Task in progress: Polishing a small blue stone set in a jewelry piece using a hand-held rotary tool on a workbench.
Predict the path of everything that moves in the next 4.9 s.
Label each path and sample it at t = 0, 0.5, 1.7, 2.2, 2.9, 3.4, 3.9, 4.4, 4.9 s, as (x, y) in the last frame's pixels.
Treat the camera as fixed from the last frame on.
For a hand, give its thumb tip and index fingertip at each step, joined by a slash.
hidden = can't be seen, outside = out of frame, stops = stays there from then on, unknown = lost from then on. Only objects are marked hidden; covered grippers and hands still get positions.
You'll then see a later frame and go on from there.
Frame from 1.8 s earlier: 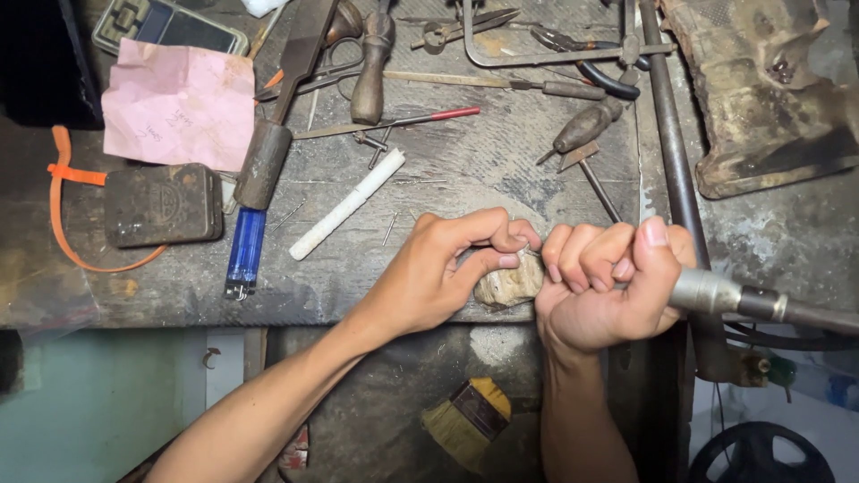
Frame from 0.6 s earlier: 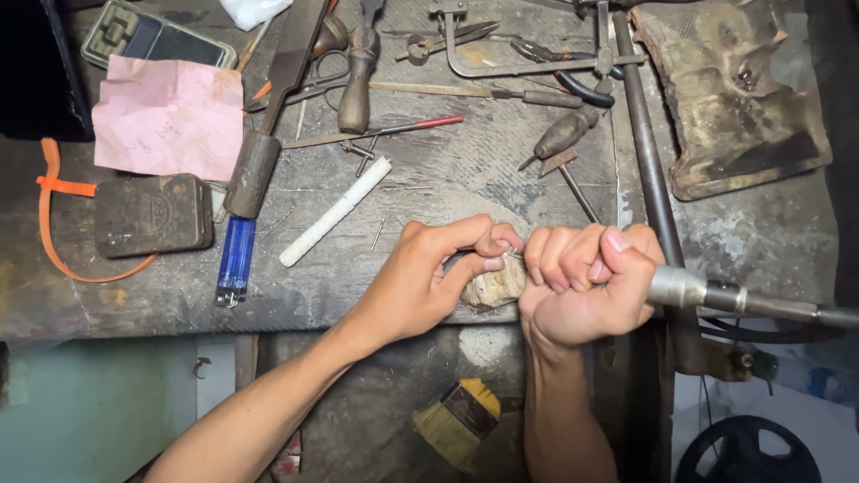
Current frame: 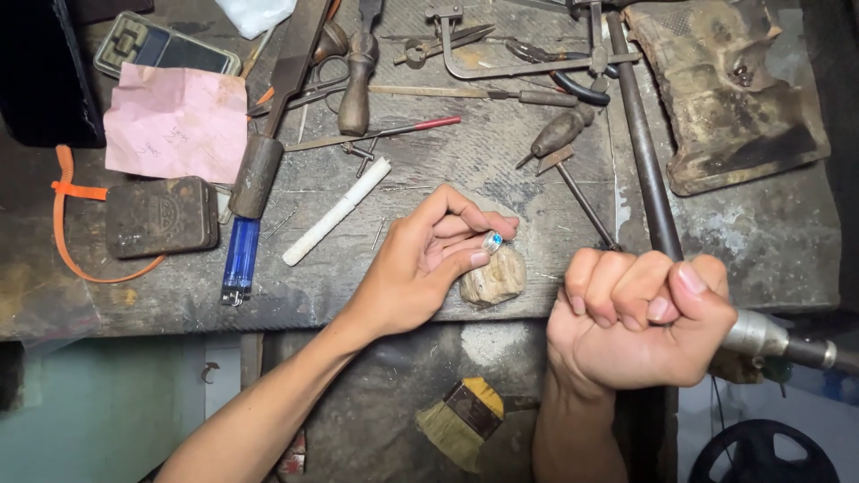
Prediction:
silver rotary tool handpiece: (741, 331) (795, 327) (780, 332) (723, 296) (692, 292) (695, 275) (703, 273) (679, 289) (671, 289)
silver ring with blue stone: (491, 243) (460, 240) (445, 238) (445, 238) (445, 238) (445, 238) (501, 243) (507, 248) (507, 248)
white wax candle stick: (337, 212) (337, 212) (337, 212) (345, 205) (486, 283) (348, 212) stops
left hand: (488, 252)/(478, 234) (458, 244)/(475, 227) (468, 390)/(486, 381) (353, 212)/(343, 204) (485, 294)/(488, 301) (443, 258)/(457, 219) (490, 245)/(508, 224) (494, 256)/(507, 255) (496, 258)/(501, 253)
right hand: (684, 279)/(661, 314) (739, 271)/(710, 318) (720, 282)/(706, 338) (670, 246)/(656, 300) (641, 235)/(621, 293) (667, 214)/(633, 274) (682, 210)/(636, 282) (649, 227)/(613, 279) (644, 226)/(613, 271)

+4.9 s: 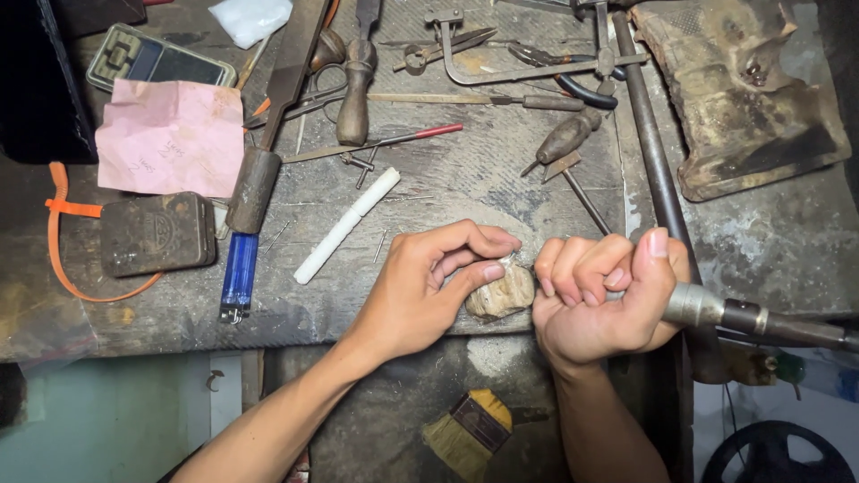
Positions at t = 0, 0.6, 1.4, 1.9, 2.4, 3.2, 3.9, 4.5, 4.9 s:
right hand: (654, 238)/(622, 285) (653, 243)/(618, 284) (648, 242)/(617, 282) (647, 240)/(617, 284) (627, 241)/(615, 279) (632, 242)/(619, 279) (630, 244)/(615, 282) (628, 247)/(612, 282) (623, 243)/(613, 281)

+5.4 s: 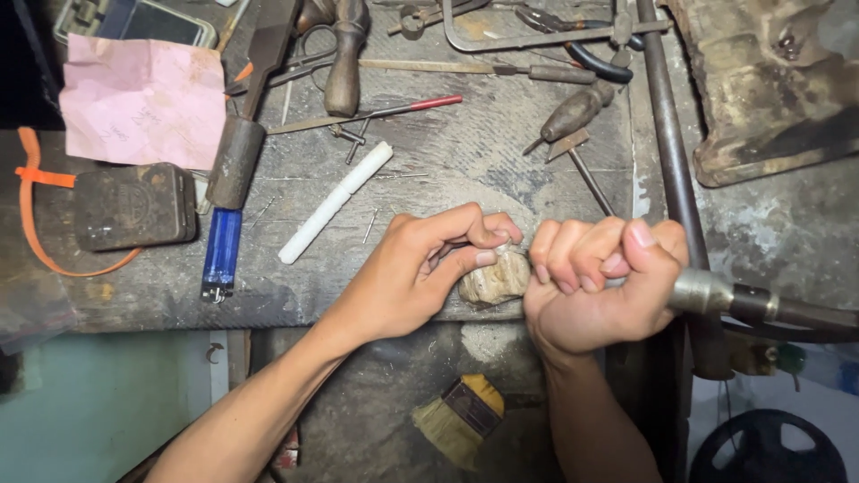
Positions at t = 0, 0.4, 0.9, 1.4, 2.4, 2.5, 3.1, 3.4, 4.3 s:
silver rotary tool handpiece: (691, 291) (726, 294) (704, 299) (687, 299) (709, 293) (717, 301) (724, 300) (743, 309) (695, 299)
silver ring with blue stone: (505, 247) (503, 246) (501, 243) (504, 247) (505, 246) (504, 245) (503, 244) (462, 226) (440, 221)
white wax candle stick: (336, 203) (336, 203) (336, 203) (336, 203) (336, 203) (336, 203) (336, 203) (336, 203) (471, 268)
left hand: (493, 251)/(489, 254) (491, 249)/(479, 259) (498, 255)/(508, 235) (494, 256)/(489, 259) (495, 253)/(476, 263) (495, 251)/(468, 265) (494, 254)/(481, 255) (461, 230)/(471, 212) (480, 273)/(484, 251)
right hand: (633, 231)/(619, 272) (732, 220)/(657, 270) (691, 232)/(635, 284) (657, 234)/(624, 274) (654, 233)/(635, 272) (668, 241)/(645, 281) (673, 240)/(650, 280) (692, 245)/(663, 286) (646, 236)/(618, 284)

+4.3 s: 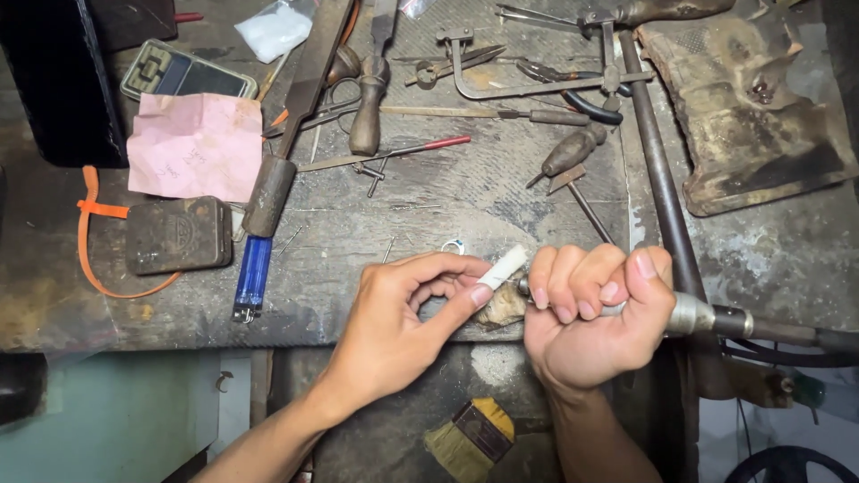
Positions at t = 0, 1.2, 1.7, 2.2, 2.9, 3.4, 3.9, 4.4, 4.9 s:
silver rotary tool handpiece: (682, 314) (696, 319) (680, 313) (676, 308) (675, 296) (677, 292) (676, 289) (675, 288) (673, 297)
silver ring with blue stone: (452, 247) (512, 269) stops
white wax candle stick: (481, 290) (354, 224) stops
left hand: (490, 294)/(492, 274) (496, 272)/(513, 263) (502, 277)/(509, 272) (502, 274)/(490, 283) (501, 271)/(489, 283) (505, 270)/(478, 285) (503, 273)/(493, 283) (504, 271)/(491, 282) (504, 270)/(477, 282)
right hand: (636, 258)/(614, 302) (651, 262)/(632, 301) (634, 260)/(621, 294) (623, 258)/(617, 294) (614, 252)/(612, 285) (611, 248)/(612, 283) (611, 248)/(612, 283) (608, 247)/(612, 282) (609, 253)/(606, 285)

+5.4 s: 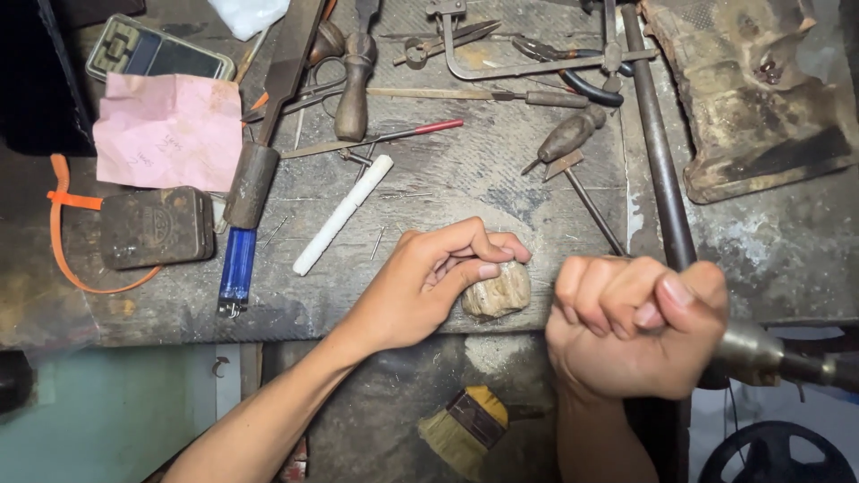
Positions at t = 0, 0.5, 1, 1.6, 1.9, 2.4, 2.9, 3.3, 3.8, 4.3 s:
silver rotary tool handpiece: (735, 352) (820, 391) (852, 414) (851, 414) (818, 389) (782, 375) (758, 363) (711, 364) (725, 360) (735, 348)
silver ring with blue stone: (507, 263) (495, 255) (489, 260) (475, 255) (458, 247) (441, 244) (441, 244) (441, 244) (441, 244) (462, 243)
white wax candle stick: (342, 215) (342, 215) (342, 215) (342, 215) (342, 215) (342, 215) (349, 218) (496, 317) (440, 278) (330, 221)
left hand: (496, 262)/(494, 270) (489, 265)/(492, 246) (485, 271)/(477, 236) (466, 264)/(462, 236) (458, 253)/(475, 237) (532, 354)/(527, 347) (350, 229)/(346, 211) (489, 343)/(493, 326) (429, 307)/(434, 280) (427, 254)/(470, 204)
right hand: (670, 287)/(655, 323) (755, 329)/(726, 358) (785, 345)/(747, 381) (786, 350)/(750, 388) (751, 333)/(726, 373) (716, 329)/(700, 369) (695, 307)/(677, 359) (658, 307)/(636, 355) (678, 300)/(654, 345) (687, 290)/(662, 338)

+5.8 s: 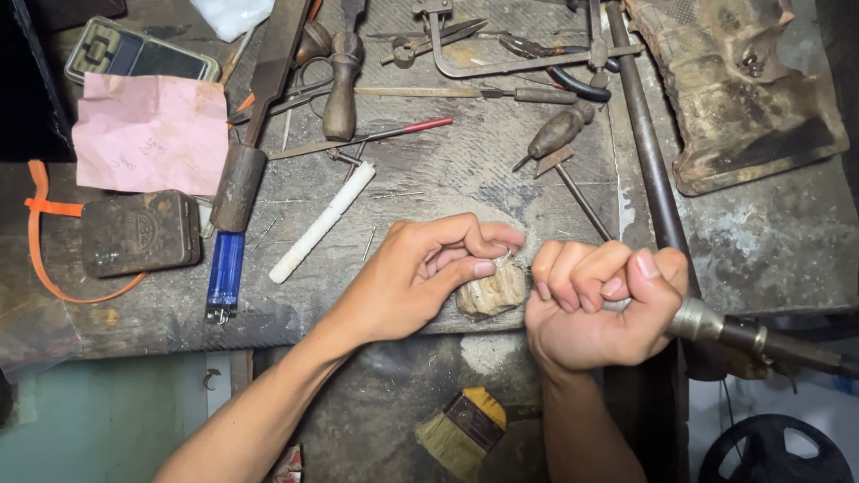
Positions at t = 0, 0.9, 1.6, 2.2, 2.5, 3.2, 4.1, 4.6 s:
silver rotary tool handpiece: (689, 318) (683, 319) (682, 316) (683, 315) (679, 314) (678, 305) stops
left hand: (494, 265)/(482, 272) (492, 261)/(482, 268) (493, 260)/(479, 267) (492, 261)/(486, 270) (491, 260)/(483, 269) (488, 255)/(492, 265) (486, 257)/(506, 259) (490, 256)/(484, 267)
right hand: (638, 260)/(619, 297) (632, 261)/(613, 294) (632, 258)/(613, 294) (634, 257)/(615, 293) (628, 256)/(612, 292) (624, 253)/(611, 288) (619, 251)/(610, 288) (618, 249)/(607, 287)

